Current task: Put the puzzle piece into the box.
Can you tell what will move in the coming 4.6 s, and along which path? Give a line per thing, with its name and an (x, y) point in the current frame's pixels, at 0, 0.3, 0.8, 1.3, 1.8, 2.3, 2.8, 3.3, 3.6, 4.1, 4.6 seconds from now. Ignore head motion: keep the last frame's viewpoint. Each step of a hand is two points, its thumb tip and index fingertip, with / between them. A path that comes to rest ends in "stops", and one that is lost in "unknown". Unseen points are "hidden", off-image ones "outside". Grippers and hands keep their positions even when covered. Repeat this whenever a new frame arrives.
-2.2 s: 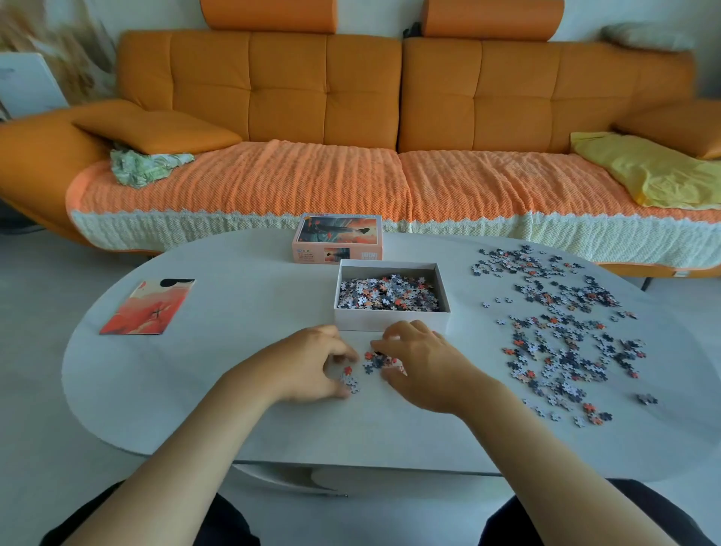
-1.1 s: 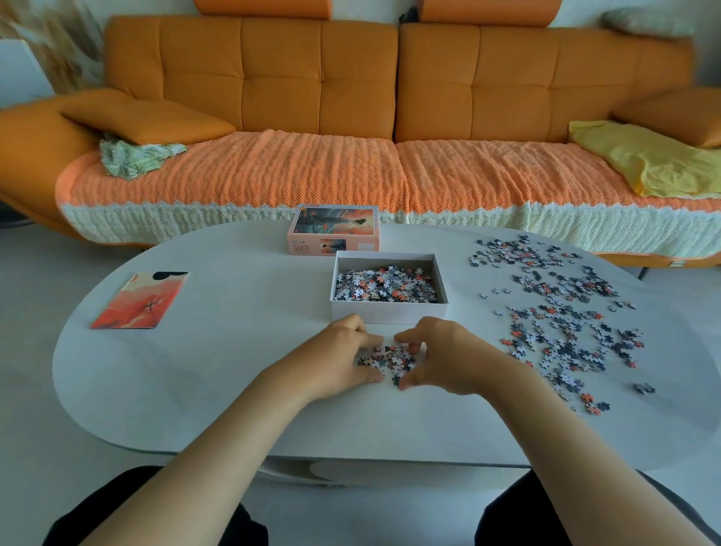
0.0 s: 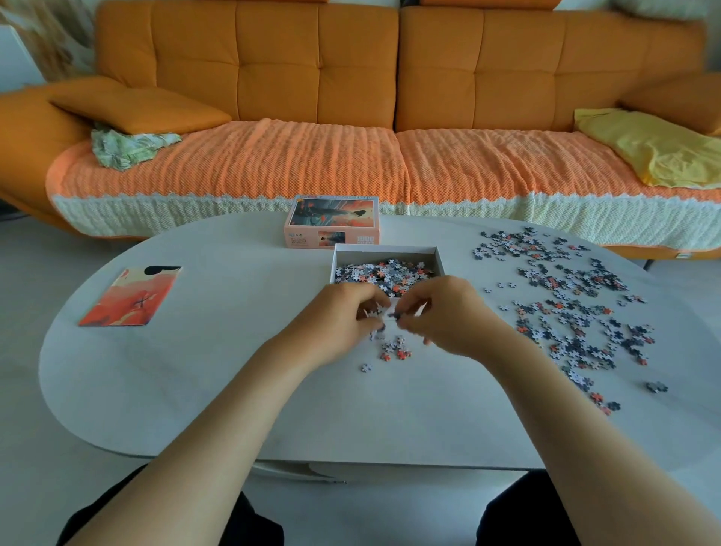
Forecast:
small bunch of puzzle pieces: (384, 313) (388, 268) (388, 349) (388, 349) (392, 349) (389, 347) (386, 346) (390, 274) (392, 352) (391, 352) hidden
left hand: (381, 320)/(388, 303) (377, 275)/(382, 255) (373, 287)/(382, 291) (371, 345)/(378, 322) (385, 353)/(388, 329) (390, 351)/(392, 337) (389, 352)/(390, 340) (369, 271)/(370, 267) (365, 272)/(371, 269) (381, 357)/(386, 341) (377, 342)/(385, 345)
right hand: (402, 319)/(400, 317) (408, 274)/(408, 264) (390, 287)/(405, 309) (395, 337)/(384, 318) (401, 352)/(396, 328) (393, 350)/(392, 344) (395, 347)/(394, 345) (415, 272)/(408, 270) (415, 284)/(404, 285) (410, 361)/(406, 352) (406, 364)/(404, 355)

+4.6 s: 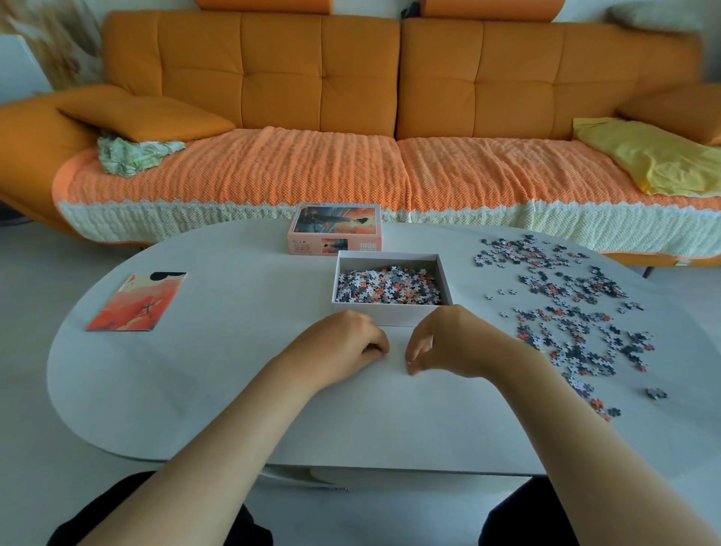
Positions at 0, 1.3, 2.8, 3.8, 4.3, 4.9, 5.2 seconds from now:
large bunch of puzzle pieces: (580, 346) (580, 346) (563, 365) (482, 365) (444, 376) stops
left hand: (380, 348)/(388, 351) (562, 394)/(533, 328) (581, 413)/(551, 316) (515, 389)/(506, 325) (436, 364)/(429, 323) (424, 314)/(425, 277) (443, 327)/(447, 290)
right hand: (408, 370)/(406, 361) (538, 336)/(533, 303) (554, 321)/(537, 299) (492, 344)/(488, 329) (474, 314)/(454, 313) (466, 311)/(452, 303) (473, 344)/(461, 323)

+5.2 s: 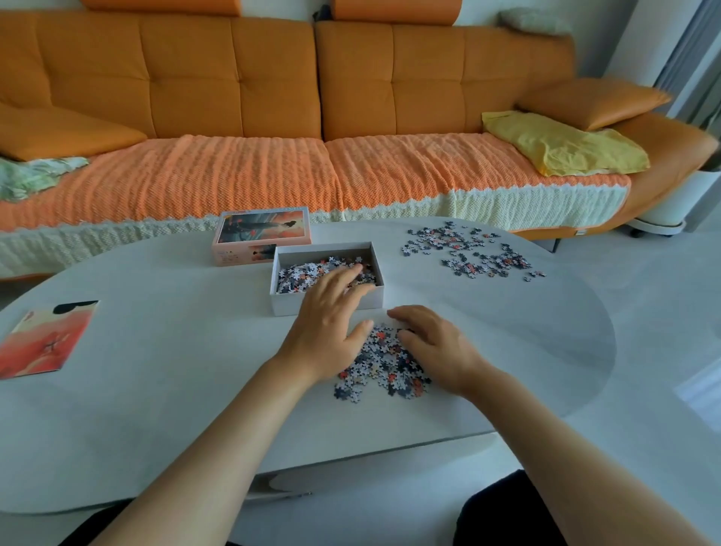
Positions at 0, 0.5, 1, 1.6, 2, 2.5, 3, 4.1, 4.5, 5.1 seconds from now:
large bunch of puzzle pieces: (381, 365) (347, 362) (341, 356) (333, 353) (322, 282) (323, 272) (337, 357) (327, 347) (320, 329) (323, 273)
left hand: (371, 316)/(371, 281) (368, 388)/(347, 315) (309, 317)/(315, 295) (322, 340)/(330, 327) (318, 283)/(323, 278) (317, 277)/(316, 271) (313, 307)/(315, 280) (314, 345)/(318, 332) (310, 330)/(314, 324) (311, 275)/(314, 269)
right hand: (400, 328)/(389, 311) (351, 355)/(346, 322) (339, 293)/(324, 289) (331, 344)/(329, 329) (333, 289)/(329, 286) (335, 271)/(328, 268) (349, 290)/(336, 286) (331, 341)/(323, 329) (333, 328)/(327, 324) (341, 267)/(336, 267)

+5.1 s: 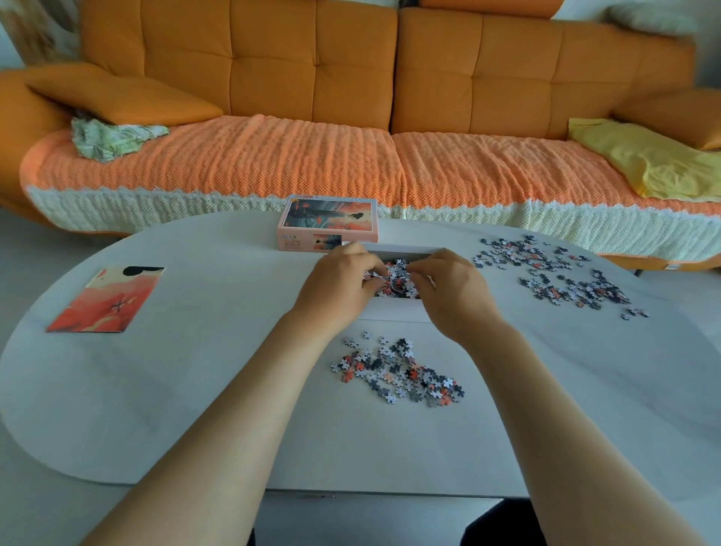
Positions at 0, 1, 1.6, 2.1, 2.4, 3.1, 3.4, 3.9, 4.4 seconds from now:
large bunch of puzzle pieces: (394, 276) (407, 367) (388, 354) (388, 328) (399, 271) (376, 361) (381, 372) stops
left hand: (381, 276)/(384, 269) (413, 377)/(420, 343) (387, 363)/(393, 334) (375, 330)/(383, 330) (383, 275)/(389, 269) (369, 373)/(371, 327) (365, 377)/(377, 348) (350, 376)/(359, 345) (383, 405)/(373, 327)
right hand: (414, 272)/(407, 270) (421, 383)/(418, 355) (397, 361)/(390, 339) (409, 330)/(394, 324) (424, 276)/(413, 256) (400, 350)/(379, 321) (421, 352)/(385, 344) (430, 385)/(416, 361) (389, 404)/(394, 329)

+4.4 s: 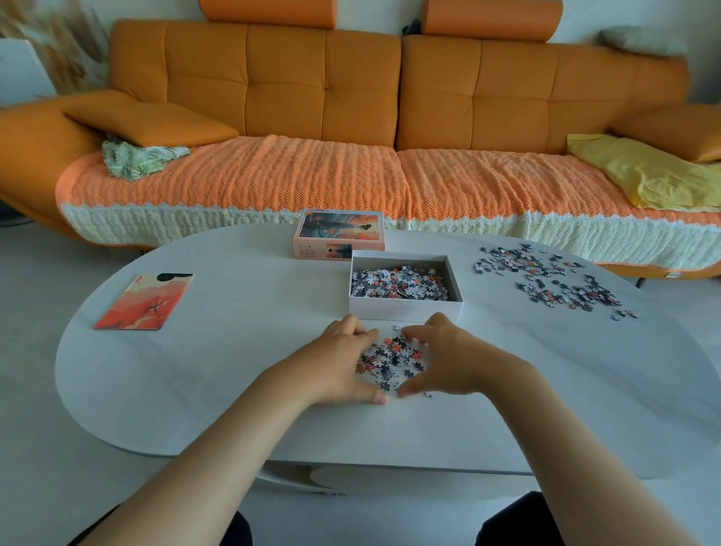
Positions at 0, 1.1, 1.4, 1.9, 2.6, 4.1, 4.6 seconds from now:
large bunch of puzzle pieces: (391, 360) (405, 276) (406, 277) (393, 354) (396, 361) (394, 361) (389, 354)
left hand: (391, 393)/(382, 325) (384, 280)/(389, 271) (386, 278)/(398, 274) (385, 306)/(390, 306) (360, 365)/(373, 337) (390, 376)/(392, 333) (395, 365)/(396, 349)
right hand: (397, 391)/(401, 327) (423, 279)/(421, 271) (417, 281)/(413, 267) (407, 308)/(390, 309) (424, 380)/(416, 340) (404, 379)/(406, 333) (402, 365)/(401, 357)

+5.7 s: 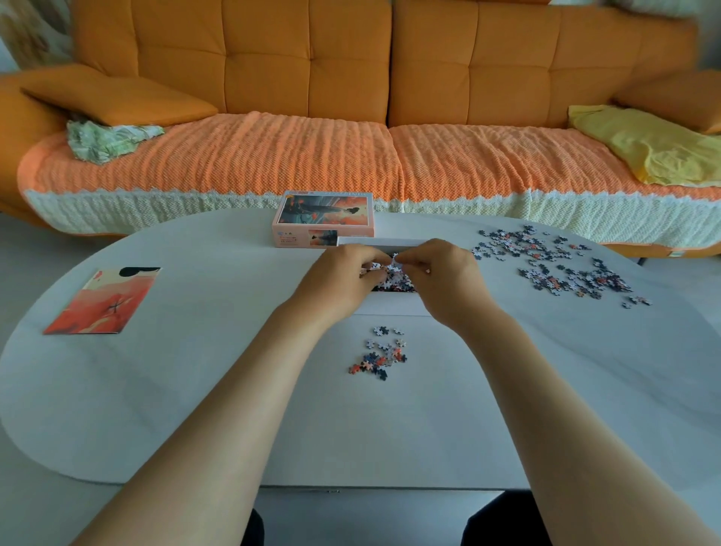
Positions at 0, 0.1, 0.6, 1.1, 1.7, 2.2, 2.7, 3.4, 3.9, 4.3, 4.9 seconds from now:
large bunch of puzzle pieces: (386, 266) (383, 275) (381, 356) (375, 353) (374, 350) (385, 268) (380, 360) stops
left hand: (386, 271)/(395, 261) (381, 278)/(389, 271) (382, 369)/(386, 339) (376, 368)/(375, 348) (364, 354)/(371, 349) (376, 266)/(380, 260) (373, 310)/(378, 303) (361, 351)/(372, 352) (368, 351)/(370, 342) (363, 341)/(359, 356) (360, 301)/(365, 308)
right hand: (408, 262)/(396, 256) (409, 271)/(392, 267) (407, 343)/(384, 349) (373, 368)/(380, 338) (378, 358)/(378, 356) (400, 267)/(396, 272) (393, 347)/(386, 333) (389, 361)/(388, 359) (388, 358)/(388, 358) (408, 276)/(401, 275) (385, 361)/(378, 357)

